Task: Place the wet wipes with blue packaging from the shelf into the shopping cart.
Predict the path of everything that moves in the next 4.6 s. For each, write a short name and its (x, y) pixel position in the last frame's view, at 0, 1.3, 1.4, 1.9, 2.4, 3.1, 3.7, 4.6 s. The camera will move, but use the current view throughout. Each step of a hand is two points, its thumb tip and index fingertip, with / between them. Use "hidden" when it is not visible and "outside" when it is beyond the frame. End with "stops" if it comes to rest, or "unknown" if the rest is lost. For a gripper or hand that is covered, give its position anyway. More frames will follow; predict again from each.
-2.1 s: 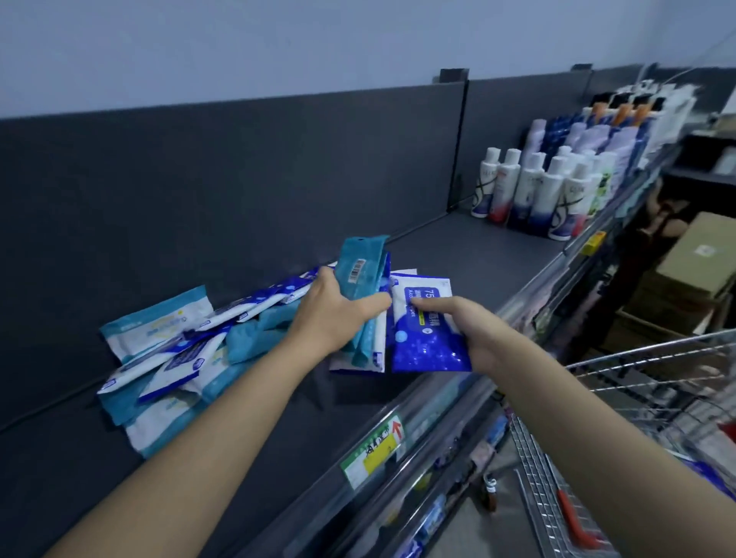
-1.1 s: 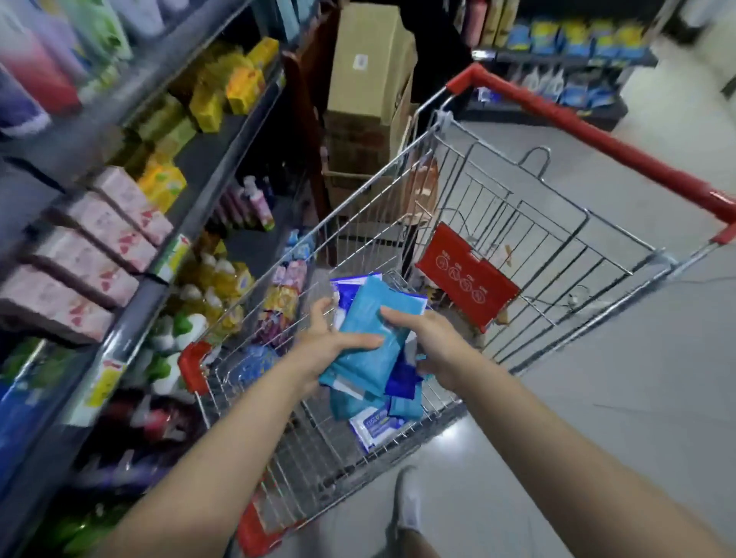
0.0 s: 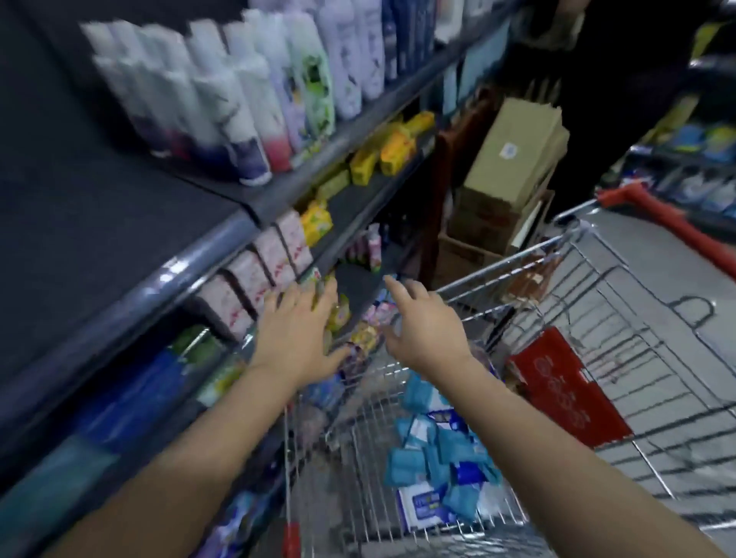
left hand: (357, 341)/(331, 270) outside outside outside outside outside outside outside
right hand: (381, 320)/(387, 269) outside outside outside outside outside outside outside

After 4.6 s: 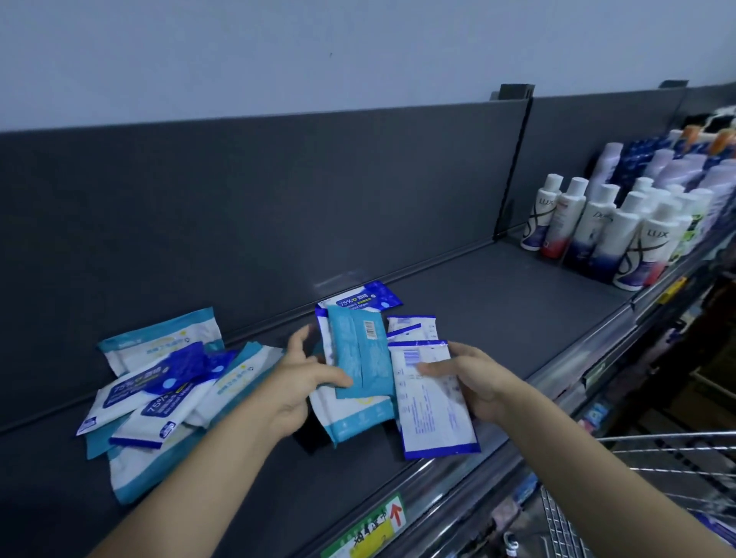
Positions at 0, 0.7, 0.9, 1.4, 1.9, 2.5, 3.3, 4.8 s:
bunch of teal, white and blue wipe packs: (389, 374) (591, 368) outside outside outside hidden hidden hidden
bunch of mostly teal wipe packs: (155, 400) (155, 400) (155, 400) (155, 400) (155, 400) (155, 400) (197, 397) (197, 384)
left hand: (352, 388)/(322, 322) (529, 359)/(513, 256) (693, 420)/(684, 312) outside outside (591, 394)/(557, 314) (231, 450)/(161, 358) (177, 405)/(182, 345)
right hand: (415, 377)/(416, 358) (640, 383)/(624, 329) outside outside outside (624, 375)/(625, 297) (248, 428)/(218, 354) (229, 399)/(230, 391)

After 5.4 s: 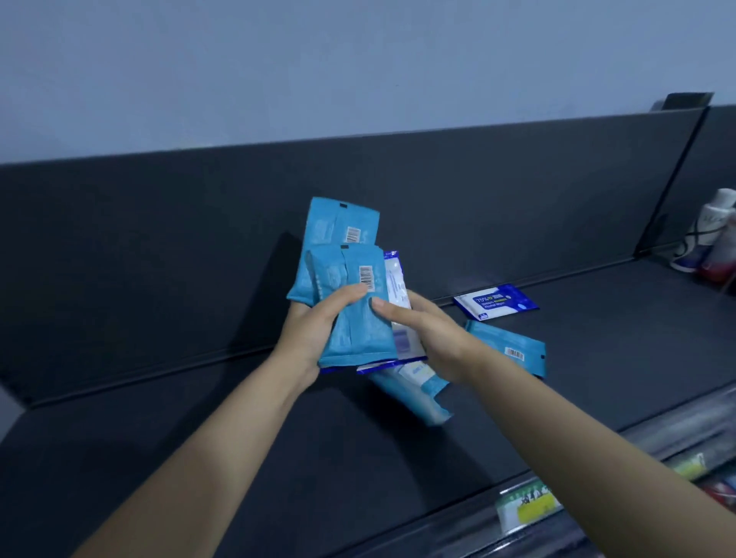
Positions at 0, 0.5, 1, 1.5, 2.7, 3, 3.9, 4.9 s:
bunch of mostly teal wipe packs: (351, 293) (378, 333) (523, 365) outside outside hidden hidden hidden
blue and white wipe pack: (496, 303) (496, 303) (496, 303) (496, 303) (496, 303) (496, 303) (486, 304) (470, 356)
teal wipe pack: (506, 347) (506, 347) (506, 347) (506, 347) (506, 347) (506, 347) (506, 347) (430, 328)
teal wipe pack with white stripe: (412, 389) hidden hidden hidden hidden (563, 392) (483, 332) (464, 336)
left hand: (366, 290)/(359, 271) (390, 330)/(358, 286) (527, 318)/(514, 320) outside outside outside (489, 332)/(463, 300) (460, 328)/(424, 296)
right hand: (369, 304)/(366, 295) (388, 349)/(394, 325) (528, 365)/(545, 338) outside outside outside (499, 299)/(492, 292) (449, 333)/(441, 337)

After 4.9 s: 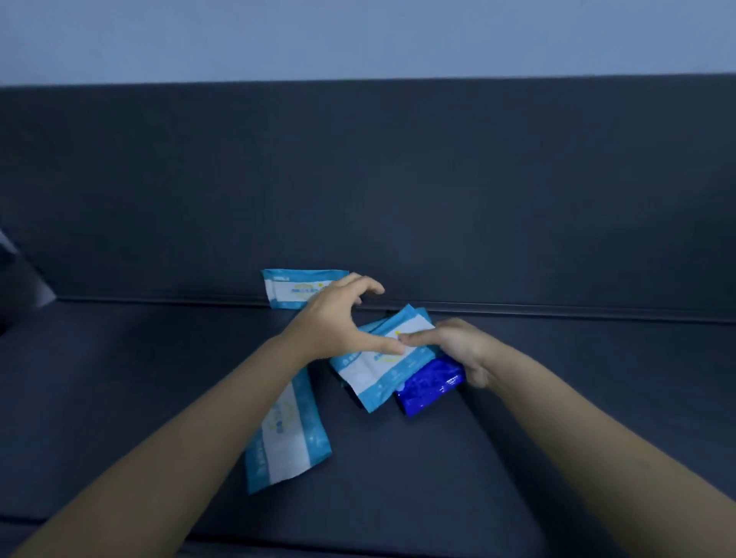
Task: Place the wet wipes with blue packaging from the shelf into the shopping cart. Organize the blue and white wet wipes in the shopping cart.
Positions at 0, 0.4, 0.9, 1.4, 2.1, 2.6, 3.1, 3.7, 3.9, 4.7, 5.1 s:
blue and white wipe pack: (430, 382) (400, 373) (420, 436) (448, 516) outside hidden hidden hidden hidden hidden hidden
teal wipe pack: (385, 334) (369, 319) (414, 361) (453, 427) hidden hidden hidden hidden hidden hidden hidden
teal wipe pack with white stripe: (385, 358) (357, 341) (360, 388) (390, 468) hidden hidden hidden hidden hidden hidden hidden
teal wipe pack with white stripe: (304, 288) (311, 301) (309, 407) (320, 393) outside outside outside outside outside hidden hidden
teal wipe pack with white stripe: (285, 428) (285, 428) (277, 453) (295, 436) outside hidden hidden hidden hidden hidden hidden
left hand: (403, 346)/(386, 295) (301, 298)/(298, 284) (270, 424)/(292, 399) (269, 449)/(289, 416) unknown
right hand: (400, 347)/(399, 348) (378, 333)/(384, 330) (403, 385)/(431, 373) (439, 454)/(472, 439) unknown

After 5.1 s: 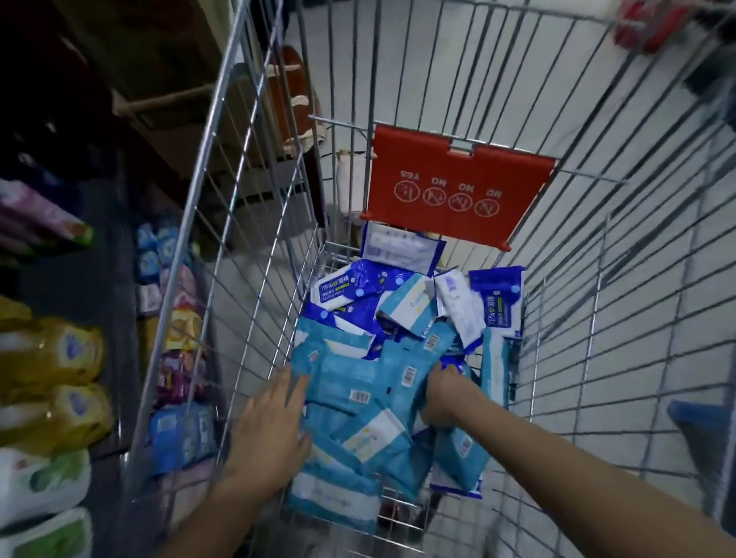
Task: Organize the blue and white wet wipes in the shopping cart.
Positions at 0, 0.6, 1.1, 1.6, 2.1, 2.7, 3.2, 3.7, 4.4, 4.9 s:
bunch of blue and white wipe packs: (362, 293) (362, 293) (362, 293) (402, 309) (431, 336) (439, 341) (440, 344) (459, 361) (443, 458) (439, 466)
left hand: (304, 456)/(298, 391) (422, 472)/(392, 427) (436, 373)/(405, 333) (418, 311)/(370, 263) (443, 355)/(402, 327) (446, 298)/(390, 278) (456, 296)/(409, 289) (478, 328)/(463, 297) (462, 398)/(430, 368) (454, 358)/(428, 314)
right hand: (426, 405)/(437, 371) (491, 381)/(479, 351) (476, 358)/(484, 333) (473, 300)/(476, 296) (457, 350)/(452, 339) (464, 301)/(497, 288) (465, 293)/(471, 301) (481, 319)/(483, 305) (476, 420)/(503, 417) (470, 363)/(480, 333)

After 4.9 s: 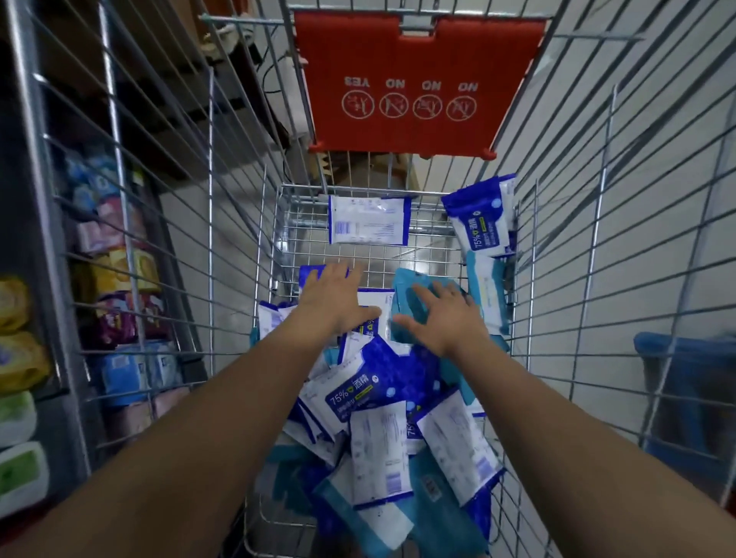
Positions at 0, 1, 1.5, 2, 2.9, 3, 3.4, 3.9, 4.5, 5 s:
bunch of blue and white wipe packs: (374, 408) (374, 408) (374, 408) (374, 408) (374, 408) (374, 408) (374, 408) (374, 408) (361, 402) (352, 394)
blue and white wipe pack: (369, 220) (375, 225) (336, 235) (325, 224) (326, 217) (326, 217) hidden hidden hidden hidden
pair of blue and white wipe packs: (482, 217) (482, 217) (472, 211) (404, 222) (316, 248) (316, 248) (316, 248) hidden hidden hidden
blue and white wipe pack: (324, 294) (324, 294) (324, 294) (324, 294) (328, 297) (329, 295) (311, 227) (311, 215) stops
blue and white wipe pack: (370, 313) (370, 313) (370, 313) (370, 313) (352, 314) (358, 310) (379, 279) (317, 256) (319, 268) (319, 268)
left hand: (380, 306)/(360, 258) (367, 244)/(357, 227) (325, 252)/(340, 221) (320, 236)/(311, 212) (328, 283)/(322, 261) (332, 304)/(319, 273) (288, 250)/(289, 239) (291, 247)/(281, 211) (331, 329)/(302, 305) (329, 319)/(332, 324)
right hand: (395, 312)/(417, 277) (419, 272)/(432, 271) (463, 225)/(500, 199) (405, 216)/(411, 208) (345, 320)/(357, 296) (349, 317)/(354, 291) (394, 259)/(396, 259) (337, 269)/(336, 237) (315, 393)/(330, 363) (308, 376)/(320, 362)

